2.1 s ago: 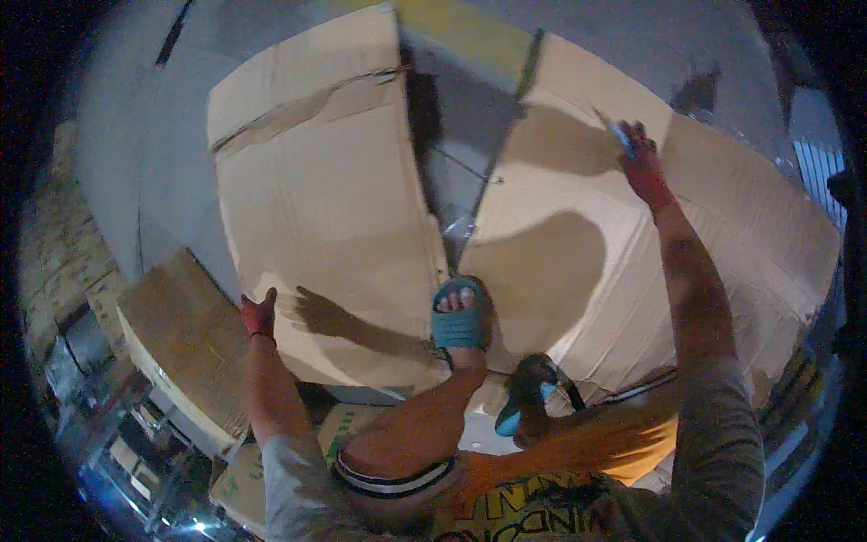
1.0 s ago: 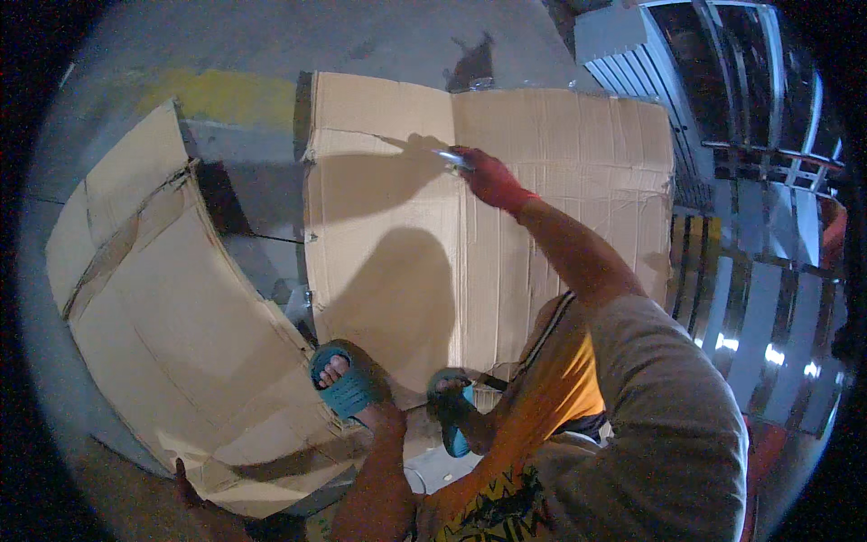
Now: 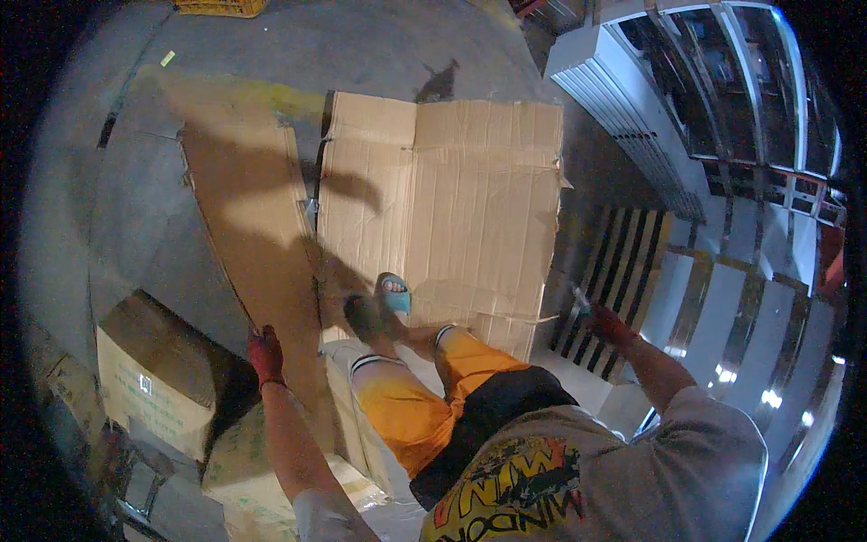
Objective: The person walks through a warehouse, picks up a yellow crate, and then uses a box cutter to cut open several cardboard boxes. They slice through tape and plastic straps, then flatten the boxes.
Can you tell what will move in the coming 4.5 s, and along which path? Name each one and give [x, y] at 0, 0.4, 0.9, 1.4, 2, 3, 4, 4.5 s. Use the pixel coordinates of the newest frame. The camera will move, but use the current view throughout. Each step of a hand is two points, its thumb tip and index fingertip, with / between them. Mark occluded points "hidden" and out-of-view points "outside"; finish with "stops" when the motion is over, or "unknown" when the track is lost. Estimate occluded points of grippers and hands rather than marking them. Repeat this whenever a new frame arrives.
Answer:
box cutter with green handle: [583, 301] [586, 332] [567, 395] [567, 325] [599, 324] [623, 340] [624, 346] [573, 403]
flattened cardboard box: [386, 224] [397, 243] [423, 249] [399, 255] [501, 258] [539, 255] [544, 277] [485, 285]
left hand: [268, 326]/[259, 334] [315, 312]/[297, 296] [326, 329]/[317, 318] [286, 346]/[273, 338] [385, 310]/[373, 299] [504, 286]/[474, 269] [378, 380]/[358, 367] [353, 375]/[341, 371]
right hand: [587, 314]/[581, 308] [585, 355]/[585, 345] [564, 396]/[566, 404] [560, 319]/[553, 323] [592, 316]/[592, 312] [611, 336]/[613, 334] [621, 332]/[626, 326] [572, 387]/[574, 384]

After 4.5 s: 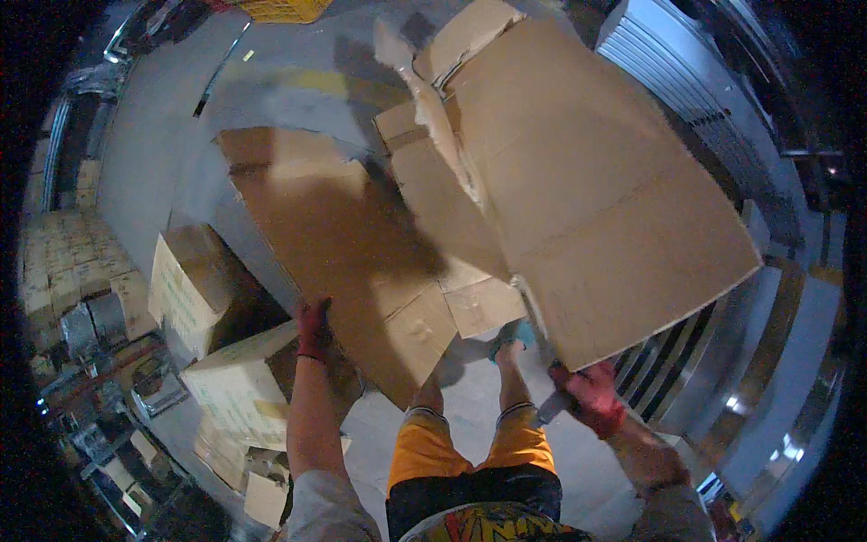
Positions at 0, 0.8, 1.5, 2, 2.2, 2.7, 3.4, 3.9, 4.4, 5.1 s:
box cutter with green handle: [551, 406] [669, 359] [495, 476] [516, 472] [528, 465] [564, 426] [582, 373] [593, 361] [696, 264] [584, 379]
flattened cardboard box: [467, 217] [468, 226] [414, 343] [448, 363] [452, 347] [471, 295] [492, 300] [488, 291] [489, 254] [492, 223]
left hand: [326, 302]/[321, 298] [392, 293]/[382, 271] [353, 346]/[347, 318] [319, 351]/[326, 331] [305, 331]/[316, 315] [382, 316]/[391, 314] [404, 365]/[411, 355] [387, 359]/[395, 364] [409, 299]/[413, 289] [469, 289]/[468, 285]
right hand: [559, 382]/[558, 373] [634, 347]/[648, 333] [513, 444]/[491, 428] [514, 446]/[499, 426] [528, 438]/[519, 420] [572, 420]/[562, 407] [566, 377]/[559, 379] [576, 371]/[576, 375] [681, 267]/[663, 251] [571, 393]/[565, 390]

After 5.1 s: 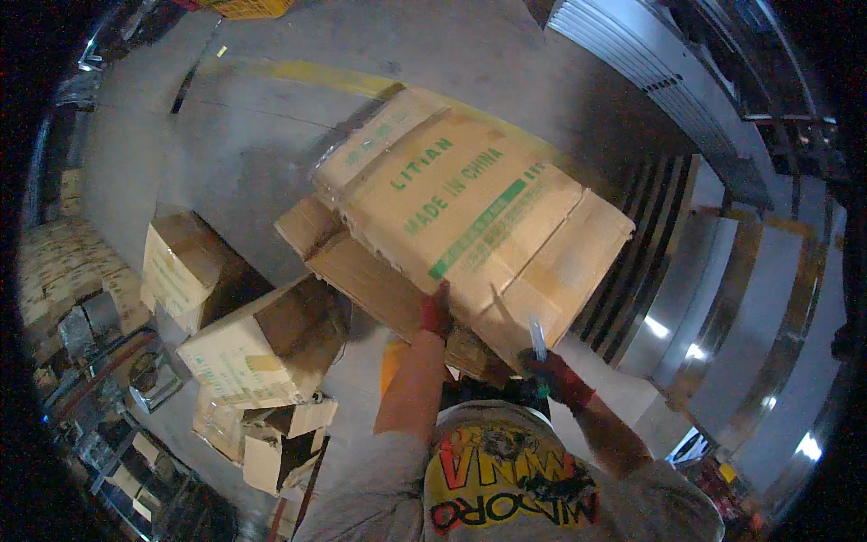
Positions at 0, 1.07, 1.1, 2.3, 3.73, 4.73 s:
box cutter with green handle: [539, 347] [560, 307] [561, 307] [588, 204] [553, 401] [399, 439]
flattened cardboard box: [461, 224] [450, 220] [449, 218] [476, 66] [481, 227] [481, 227]
left hand: [444, 276]/[444, 272] [417, 270]/[400, 268] [411, 270]/[402, 268] [419, 177]/[415, 166] [459, 492]/[457, 487] [401, 502]/[400, 496]
right hand: [528, 358]/[525, 356] [544, 306]/[534, 301] [540, 308]/[533, 301] [579, 197]/[571, 193] [557, 399]/[555, 403] [407, 446]/[409, 441]

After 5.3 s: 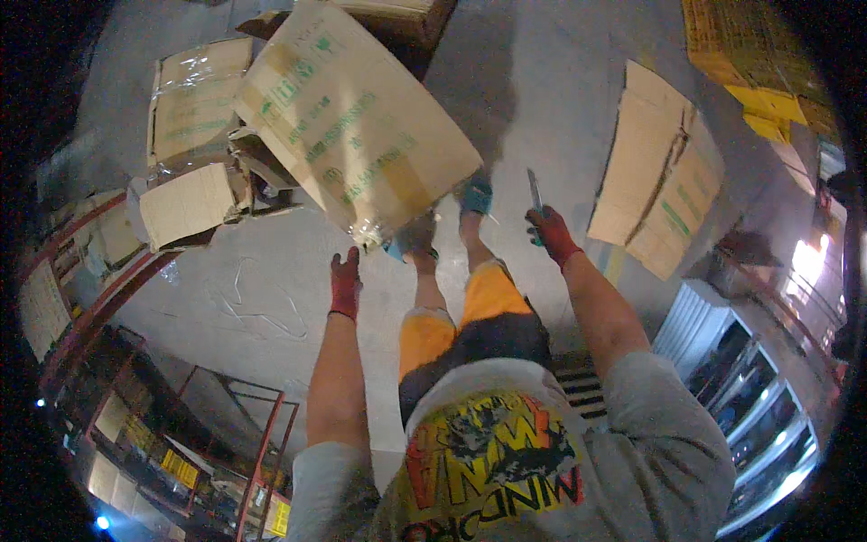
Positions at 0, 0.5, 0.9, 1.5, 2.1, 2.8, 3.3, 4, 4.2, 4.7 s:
box cutter with green handle: [536, 201] [504, 120] [574, 25] [566, 142] [519, 188] [531, 176] [597, 239] [598, 255] [602, 258] [621, 301]
taped cardboard box with green print: [356, 122] [370, 106] [440, 138] [494, 192] [507, 182] [514, 170] [524, 162] [512, 161] [498, 153] [481, 158]
white plastic strap: hidden hidden hidden hidden hidden hidden hidden [573, 250] [568, 249] [568, 281]
left hand: [353, 248]/[339, 251] [374, 225]/[366, 214] [343, 198]/[327, 173] [437, 241]/[405, 214] [443, 212]/[411, 186] [460, 202]/[426, 176] [446, 176]/[415, 152] [539, 225]/[553, 200] [536, 212]/[549, 184] [507, 238]/[518, 205]
right hand: [529, 211]/[530, 214] [503, 133]/[498, 132] [565, 60]/[556, 48] [557, 168]/[563, 147] [528, 213]/[530, 193] [551, 202]/[551, 188] [603, 256]/[605, 243] [610, 279]/[611, 263] [609, 284]/[610, 267] [619, 311]/[621, 302]

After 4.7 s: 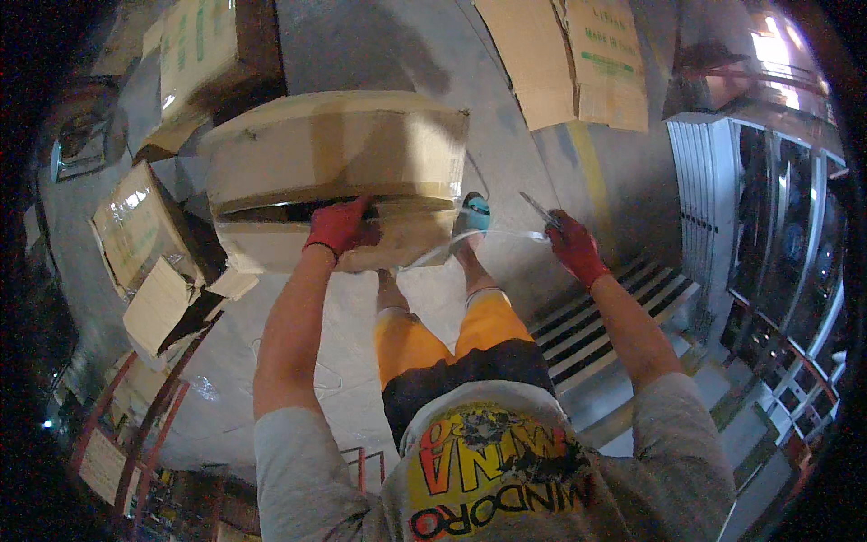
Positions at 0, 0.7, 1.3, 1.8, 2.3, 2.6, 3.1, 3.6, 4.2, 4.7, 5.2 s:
box cutter with green handle: [546, 217] [465, 229] [517, 199] [485, 122] [508, 150] [501, 68] [380, 92] [364, 15] outside [489, 94] [482, 101]
taped cardboard box with green print: [339, 180] [332, 182] [335, 180] [329, 166] [330, 77] [357, 103] [365, 162] [358, 168] [367, 130] [390, 112] [378, 112]
white plastic strap: [467, 236] [425, 256] [442, 213] [410, 132] [520, 10] outside [330, 58] [303, 57] [443, 2] [458, 197] [477, 215]
left hand: [370, 240]/[365, 204] [351, 252]/[353, 212] [355, 239]/[360, 200] [384, 164]/[365, 123] [322, 31]/[303, 15] [310, 112]/[314, 98] [352, 204]/[346, 194] [365, 221]/[364, 211] [359, 213]/[365, 208] [351, 205]/[354, 199] [346, 213]/[343, 210]
right hand: [549, 230]/[549, 218] [476, 258]/[474, 248] [513, 191]/[512, 184] [482, 156]/[479, 140] [517, 167]/[502, 156] [497, 97]/[497, 81] [393, 119]/[395, 110] [375, 47]/[378, 59] outside [477, 127]/[479, 127] [473, 145]/[479, 154]

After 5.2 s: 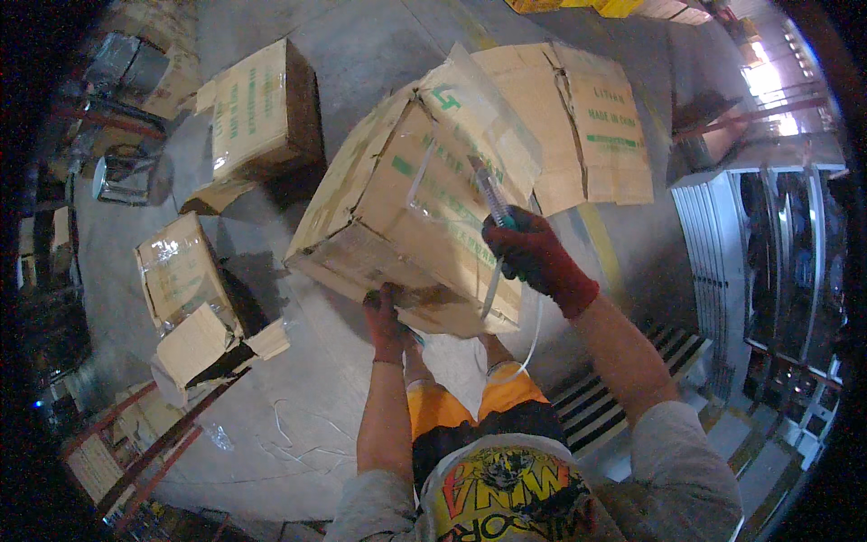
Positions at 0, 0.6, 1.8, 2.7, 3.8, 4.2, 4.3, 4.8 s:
box cutter with green handle: [494, 201] [387, 288] [395, 343] [404, 307] [435, 252] [448, 230] [423, 247] [363, 262]
taped cardboard box with green print: [413, 203] [405, 224] [396, 260] [382, 270] [348, 296] [337, 286] [331, 292] [276, 334]
white plastic strap: [493, 287] [367, 233] [310, 312] [342, 356] [332, 360] [265, 312] [268, 313] [302, 363]
left hand: [386, 288]/[382, 286] [375, 297]/[383, 293] [375, 354]/[377, 350] [371, 364]/[384, 368] [349, 380]/[353, 378] [259, 370]/[274, 367] [274, 367]/[286, 365] [334, 438]/[343, 420]
right hand: [488, 235]/[493, 241] [394, 319]/[398, 308] [402, 357]/[410, 351] [410, 321]/[417, 314] [412, 340]/[410, 319] [449, 258]/[448, 244] [431, 273]/[431, 262] [371, 293]/[368, 274]

